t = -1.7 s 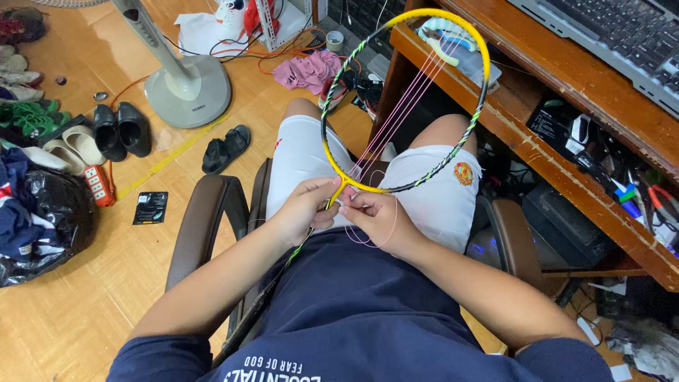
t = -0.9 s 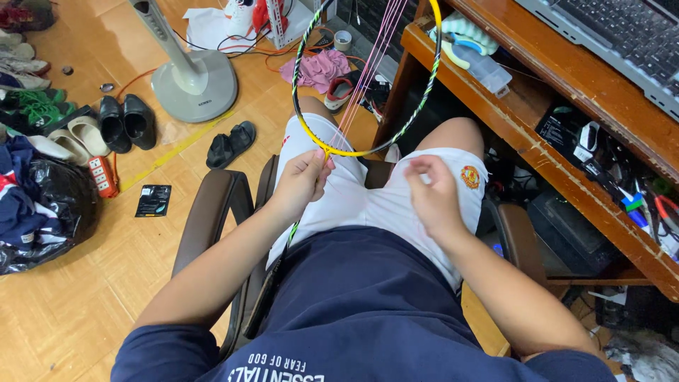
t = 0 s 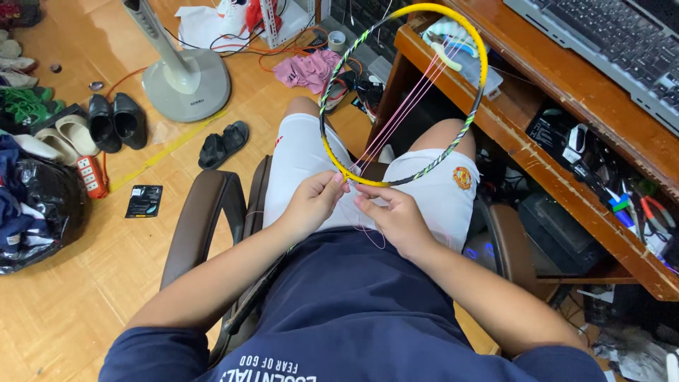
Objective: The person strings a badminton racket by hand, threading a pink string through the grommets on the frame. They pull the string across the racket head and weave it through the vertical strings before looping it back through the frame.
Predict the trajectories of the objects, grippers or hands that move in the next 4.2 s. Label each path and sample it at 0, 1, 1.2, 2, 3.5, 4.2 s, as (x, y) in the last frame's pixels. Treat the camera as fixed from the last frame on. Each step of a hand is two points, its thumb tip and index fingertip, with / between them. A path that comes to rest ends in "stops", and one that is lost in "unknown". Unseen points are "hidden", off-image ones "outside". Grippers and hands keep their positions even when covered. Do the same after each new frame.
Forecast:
yellow and black badminton racket: (347, 174) (341, 171) (343, 173) (344, 172) (314, 171) (313, 172)
pink racket string: (403, 109) (394, 107) (394, 109) (398, 111) (390, 155) (386, 157)
left hand: (339, 176)/(347, 192) (331, 171)/(343, 185) (334, 173)/(346, 188) (335, 172)/(346, 185) (306, 162)/(307, 177) (306, 163)/(304, 181)
right hand: (361, 203)/(355, 191) (355, 220)/(356, 222) (354, 222)/(354, 224) (358, 223)/(357, 220) (466, 135)/(458, 141) (462, 140)/(464, 140)

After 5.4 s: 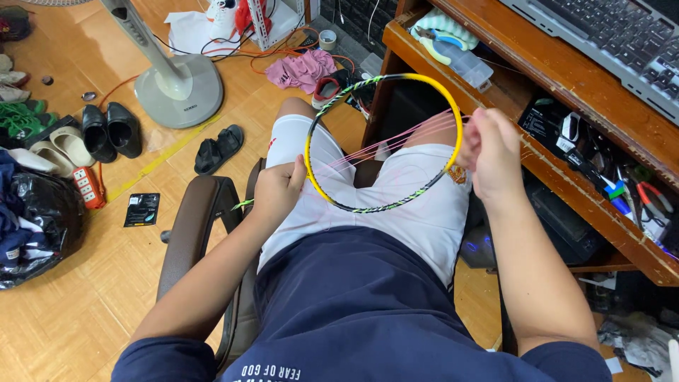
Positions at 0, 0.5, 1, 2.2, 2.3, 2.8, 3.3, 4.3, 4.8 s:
yellow and black badminton racket: (309, 170) (304, 167) (289, 176) (284, 208) (286, 207) (290, 207) (281, 201) (291, 204) (288, 202)
pink racket string: (386, 144) (380, 148) (361, 173) (353, 181) (354, 181) (360, 179) (351, 165) (360, 174) (357, 170)
left hand: (303, 159)/(299, 184) (300, 156)/(292, 179) (280, 150)/(290, 179) (277, 144)/(285, 150) (278, 146)/(284, 151) (281, 149)/(287, 154) (264, 143)/(272, 149) (280, 153)/(286, 159) (274, 150)/(281, 155)
right hand: (478, 112)/(477, 133) (458, 120)/(456, 131) (437, 146)/(437, 157) (431, 159)/(437, 156) (422, 167)/(430, 154) (416, 165)/(422, 156) (447, 147)/(466, 138) (417, 156)/(421, 144) (462, 136)/(467, 132)

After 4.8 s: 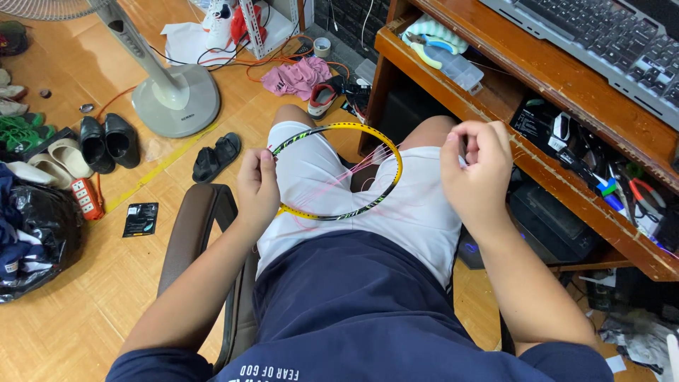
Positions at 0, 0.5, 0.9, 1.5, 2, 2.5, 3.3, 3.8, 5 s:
yellow and black badminton racket: (282, 207) (286, 209) (276, 205) (285, 207) (280, 206) (284, 208) (283, 206) (286, 206) (327, 196)
pink racket string: (348, 173) (353, 179) (346, 163) (350, 173) (346, 166) (347, 171) (345, 171) (350, 174) (408, 149)
left hand: (268, 155)/(274, 160) (274, 158)/(280, 166) (257, 149)/(264, 161) (271, 158)/(277, 170) (261, 153)/(269, 164) (266, 157)/(274, 166) (267, 155)/(273, 164) (275, 154)/(280, 163) (323, 192)/(324, 213)
right hand: (449, 137)/(454, 134) (407, 160)/(412, 150) (455, 134)/(461, 132) (401, 163)/(407, 148) (446, 134)/(449, 134) (406, 154)/(410, 135) (421, 154)/(422, 135) (421, 140)/(424, 141) (497, 110)/(494, 119)

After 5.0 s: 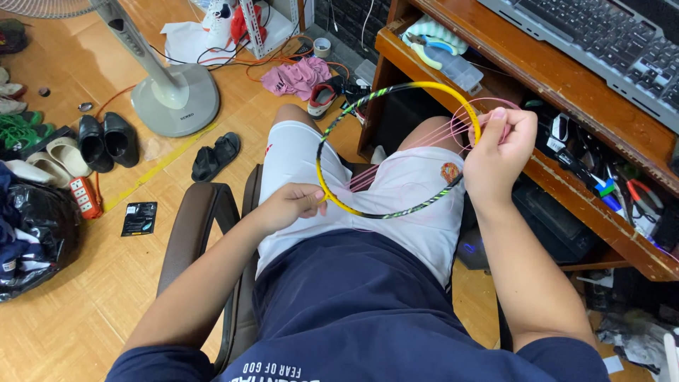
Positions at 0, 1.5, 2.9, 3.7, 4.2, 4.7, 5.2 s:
yellow and black badminton racket: (328, 195) (314, 166) (296, 154) (319, 174) (317, 165) (325, 177) (329, 180)
pink racket string: (408, 149) (360, 90) (323, 72) (367, 89) (362, 85) (375, 108) (379, 110)
left hand: (323, 191)/(324, 213) (309, 168)/(317, 188) (290, 157)/(299, 170) (309, 175)/(317, 192) (310, 166)/(317, 183) (318, 179)/(324, 192) (320, 181)/(329, 188)
right hand: (497, 110)/(494, 119) (322, 236)/(320, 229) (326, 244)/(322, 244) (330, 214)/(330, 219) (333, 228)/(323, 228) (328, 225)/(327, 227) (341, 194)/(335, 200)

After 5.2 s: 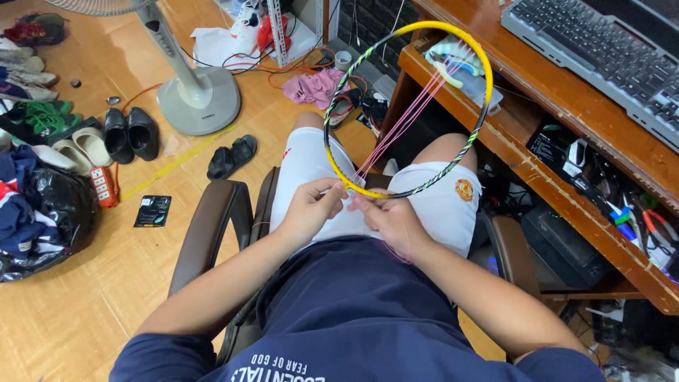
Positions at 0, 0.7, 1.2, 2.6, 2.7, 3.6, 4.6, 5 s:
yellow and black badminton racket: (349, 185) (346, 171) (347, 172) (339, 179) (338, 182) (333, 180) (334, 177) (330, 160)
pink racket string: (404, 120) (399, 106) (401, 111) (393, 117) (393, 115) (386, 115) (387, 111) (379, 87)
left hand: (340, 185)/(348, 193) (350, 179)/(348, 185) (349, 177)/(355, 181) (345, 185)/(344, 190) (343, 189)/(343, 192) (340, 187)/(339, 193) (340, 183)/(339, 189) (336, 167)/(334, 175)
right hand: (360, 199)/(353, 205) (351, 216)/(347, 212) (347, 225)/(341, 221) (441, 308)/(427, 285) (435, 299)/(427, 281) (443, 293)/(440, 294) (437, 259)/(435, 260) (441, 234)/(441, 226)

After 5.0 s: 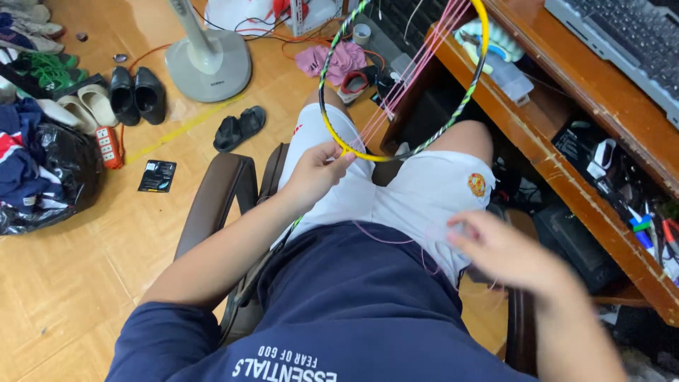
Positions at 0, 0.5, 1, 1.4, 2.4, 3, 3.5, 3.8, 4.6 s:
yellow and black badminton racket: (347, 150) (361, 154) (356, 161) (357, 165) (353, 164) (353, 164) (364, 170) stops
pink racket string: (405, 80) (422, 87) (411, 93) (415, 96) (409, 100) (406, 101) (421, 110) stops
left hand: (352, 157)/(349, 165) (351, 153)/(359, 164) (344, 161)/(353, 170) (345, 164)/(355, 175) (344, 161)/(354, 175) (343, 161)/(353, 175) (354, 166)/(363, 179) stops
right hand: (452, 236)/(452, 228) (374, 185)/(364, 175) (379, 186)/(376, 187) (384, 189)/(379, 188) (449, 170)/(451, 169) (412, 173)/(413, 166) (374, 194)/(367, 196) (375, 193)/(363, 193) (380, 189)/(376, 187)

